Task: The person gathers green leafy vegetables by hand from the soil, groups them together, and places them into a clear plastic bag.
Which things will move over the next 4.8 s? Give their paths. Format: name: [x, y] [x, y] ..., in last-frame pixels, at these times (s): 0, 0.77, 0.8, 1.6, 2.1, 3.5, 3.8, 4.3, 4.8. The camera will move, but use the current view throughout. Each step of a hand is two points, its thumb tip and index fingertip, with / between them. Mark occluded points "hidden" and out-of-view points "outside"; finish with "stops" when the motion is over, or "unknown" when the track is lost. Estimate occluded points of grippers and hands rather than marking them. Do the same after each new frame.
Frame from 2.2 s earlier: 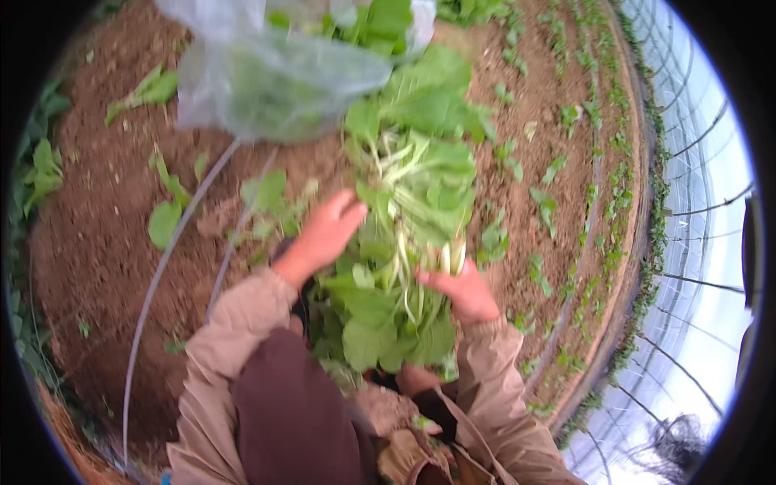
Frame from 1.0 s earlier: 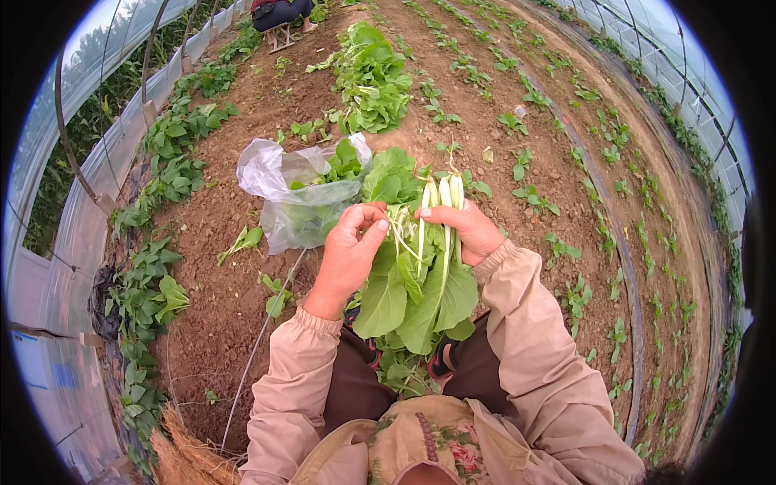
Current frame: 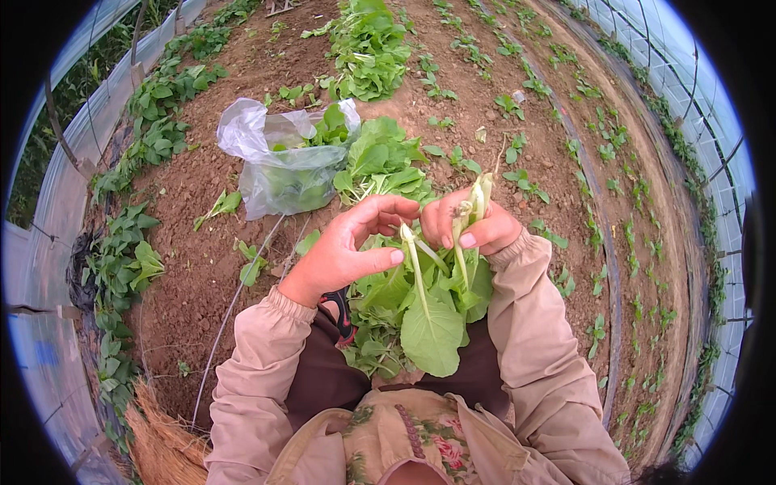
bunch of leafy greens: [451, 269] [424, 251] [423, 249] [458, 262] [448, 269] [478, 264] [443, 259] [427, 258] [476, 224]
left hand: [400, 257]/[411, 204] [355, 183]/[355, 192] [352, 182]/[353, 191] [369, 245]/[366, 257] [404, 232]/[399, 228] [384, 221]/[384, 223] [398, 211]/[399, 212] [403, 211]/[398, 215] [381, 245]/[380, 242]
right hand: [464, 245]/[445, 239] [407, 224]/[405, 208] [410, 222]/[407, 206] [451, 216]/[433, 218] [426, 231]/[415, 227] [456, 242]/[448, 222] [421, 248]/[411, 227] [403, 242]/[404, 205] [472, 186]/[484, 160]

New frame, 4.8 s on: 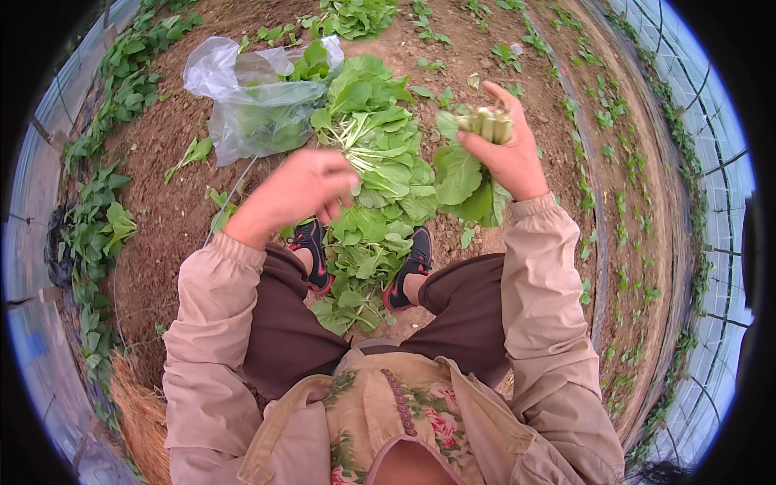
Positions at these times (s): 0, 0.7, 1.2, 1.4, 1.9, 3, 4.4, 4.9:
bunch of leafy greens: [470, 164] [468, 182] [449, 192] [421, 182] [387, 205] [405, 213] [374, 213] [390, 208]
leafy green plant: hidden [371, 132] [367, 124] [365, 134] [345, 206] [366, 217] hidden hidden
left hand: [358, 183]/[357, 180] [349, 160]/[345, 151] [350, 153]/[344, 144] [349, 170]/[344, 156] [363, 180]/[364, 176] [301, 193]/[304, 186] [360, 191]/[355, 193] [327, 191]/[323, 188]
right hand: [469, 121]/[483, 94] [462, 176]/[467, 158] [443, 197]/[445, 183] [414, 191]/[416, 174] [378, 202]/[376, 190] [399, 196]/[399, 190] [374, 208]/[367, 194] [395, 203]/[388, 187]

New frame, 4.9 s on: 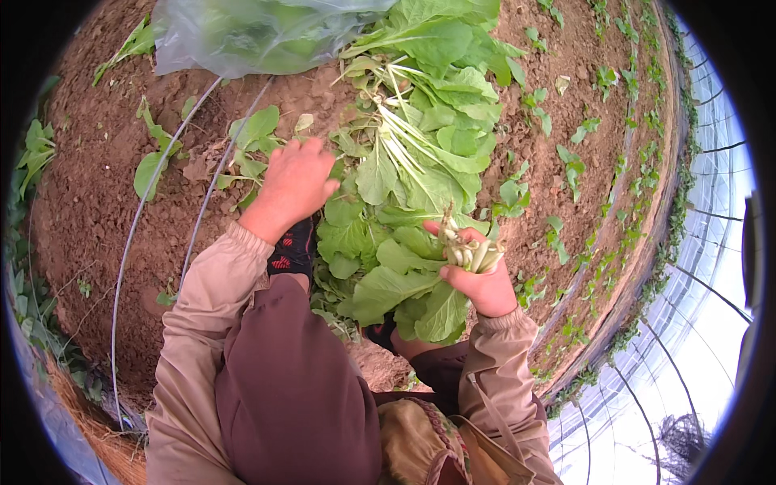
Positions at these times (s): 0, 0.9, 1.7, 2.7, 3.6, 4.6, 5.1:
bunch of leafy greens: [430, 276] [452, 273] [422, 254] [453, 278] [433, 281] [451, 284] [448, 286]
leafy green plant: [418, 164] [418, 164] [429, 203] [437, 206] [391, 262] hidden hidden
left hand: [330, 173]/[324, 163] [360, 129]/[346, 127] [402, 198]/[394, 206] [391, 176]/[394, 170] [417, 238]/[397, 235] [381, 115]/[382, 102] [378, 131]/[383, 113]
right hand: [440, 272]/[439, 239] [460, 264]/[468, 208] [412, 271]/[415, 245] [450, 288]/[460, 257] [426, 282]/[423, 248] [449, 282]/[448, 244] [444, 292]/[440, 269]

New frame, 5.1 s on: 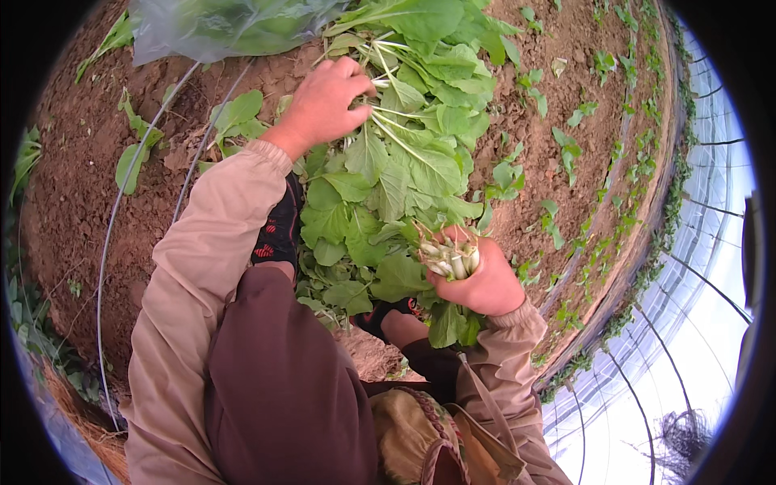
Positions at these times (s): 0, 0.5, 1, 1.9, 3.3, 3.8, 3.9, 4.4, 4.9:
bunch of leafy greens: [439, 273] [428, 216] [455, 251] [544, 345] [546, 354] [563, 377] [572, 394] [589, 473] [583, 423]
leafy green plant: hidden hidden hidden [428, 146] [428, 146] [427, 148] [444, 174] outside outside
left hand: [364, 110]/[370, 92] [399, 210]/[390, 193] [303, 146]/[316, 139] [340, 119]/[342, 117] [388, 105]/[384, 85] [393, 102]/[384, 95] [405, 116]/[392, 110] [595, 457]/[636, 430] outside/[600, 471]
right hand: [434, 279]/[430, 255] [421, 238]/[424, 208] [447, 249]/[465, 227] [539, 369]/[568, 352] [534, 396]/[549, 376] [519, 408]/[557, 382] [531, 417]/[568, 397] outside/[629, 457] [604, 422]/[629, 399]

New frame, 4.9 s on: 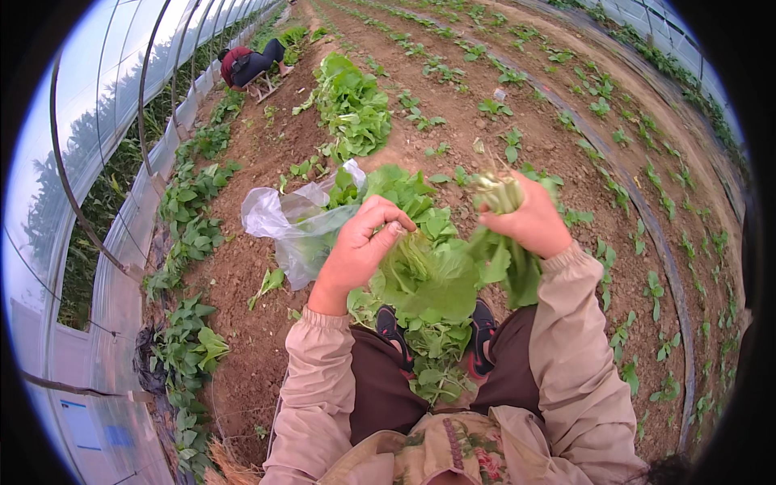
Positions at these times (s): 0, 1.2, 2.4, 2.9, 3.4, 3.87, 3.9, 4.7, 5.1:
bunch of leafy greens: [506, 236] [457, 259] [449, 260] [469, 251] [472, 240] [460, 251] [458, 254] [467, 244] [519, 227]
leafy green plant: [427, 273] [434, 283] [409, 291] hidden hidden hidden hidden hidden hidden
left hand: [399, 229]/[406, 224] [420, 228]/[415, 224] [423, 235]/[420, 235] [405, 251]/[404, 256] [416, 299]/[413, 298] [437, 241]/[431, 216] [437, 240]/[432, 218] [339, 199]/[360, 186] [341, 199]/[368, 185]
right hand: [480, 217]/[489, 194] [439, 228]/[442, 205] [448, 236]/[447, 214] [451, 225]/[455, 205] [469, 203]/[473, 181] [449, 238]/[450, 202] [447, 240]/[448, 203] [483, 189]/[477, 170] [561, 157]/[533, 144]

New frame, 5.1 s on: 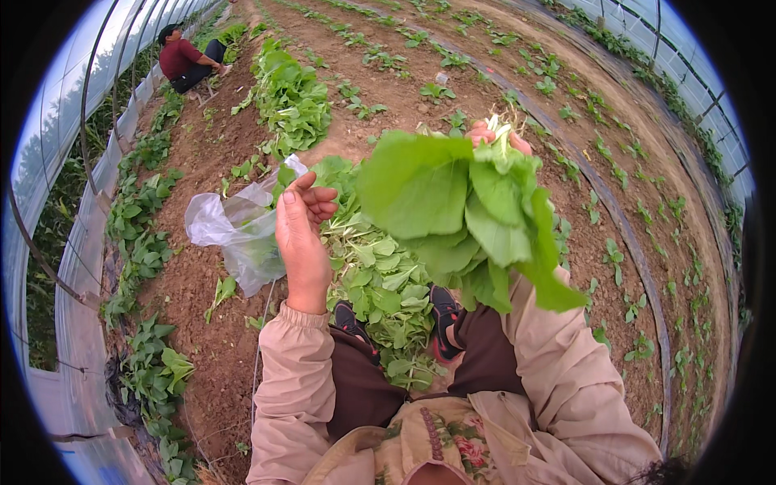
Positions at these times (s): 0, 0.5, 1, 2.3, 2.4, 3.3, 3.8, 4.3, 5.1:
bunch of leafy greens: [475, 206] [452, 210] [396, 214] [282, 243] hidden hidden hidden hidden hidden
clear plastic bag: [242, 230] [242, 230] [242, 230] [237, 241] [243, 245] [259, 234] [269, 258] stops
leafy green plant: hidden hidden hidden hidden hidden hidden [317, 201] [366, 236] [370, 247]
left hand: [284, 193]/[312, 176] [276, 196]/[292, 178] [409, 221]/[365, 169] [203, 246]/[183, 248] [204, 246]/[183, 246] [204, 214]/[194, 209] [230, 258]/[215, 243] [314, 275]/[313, 272] [341, 271]/[337, 265]
right hand: [516, 133]/[486, 121] [470, 138]/[453, 143] [381, 179]/[382, 154] [276, 250]/[278, 247] [271, 264]/[270, 255] [246, 252]/[238, 239] [326, 211]/[318, 210] [394, 262]/[370, 246] [352, 271]/[345, 259]

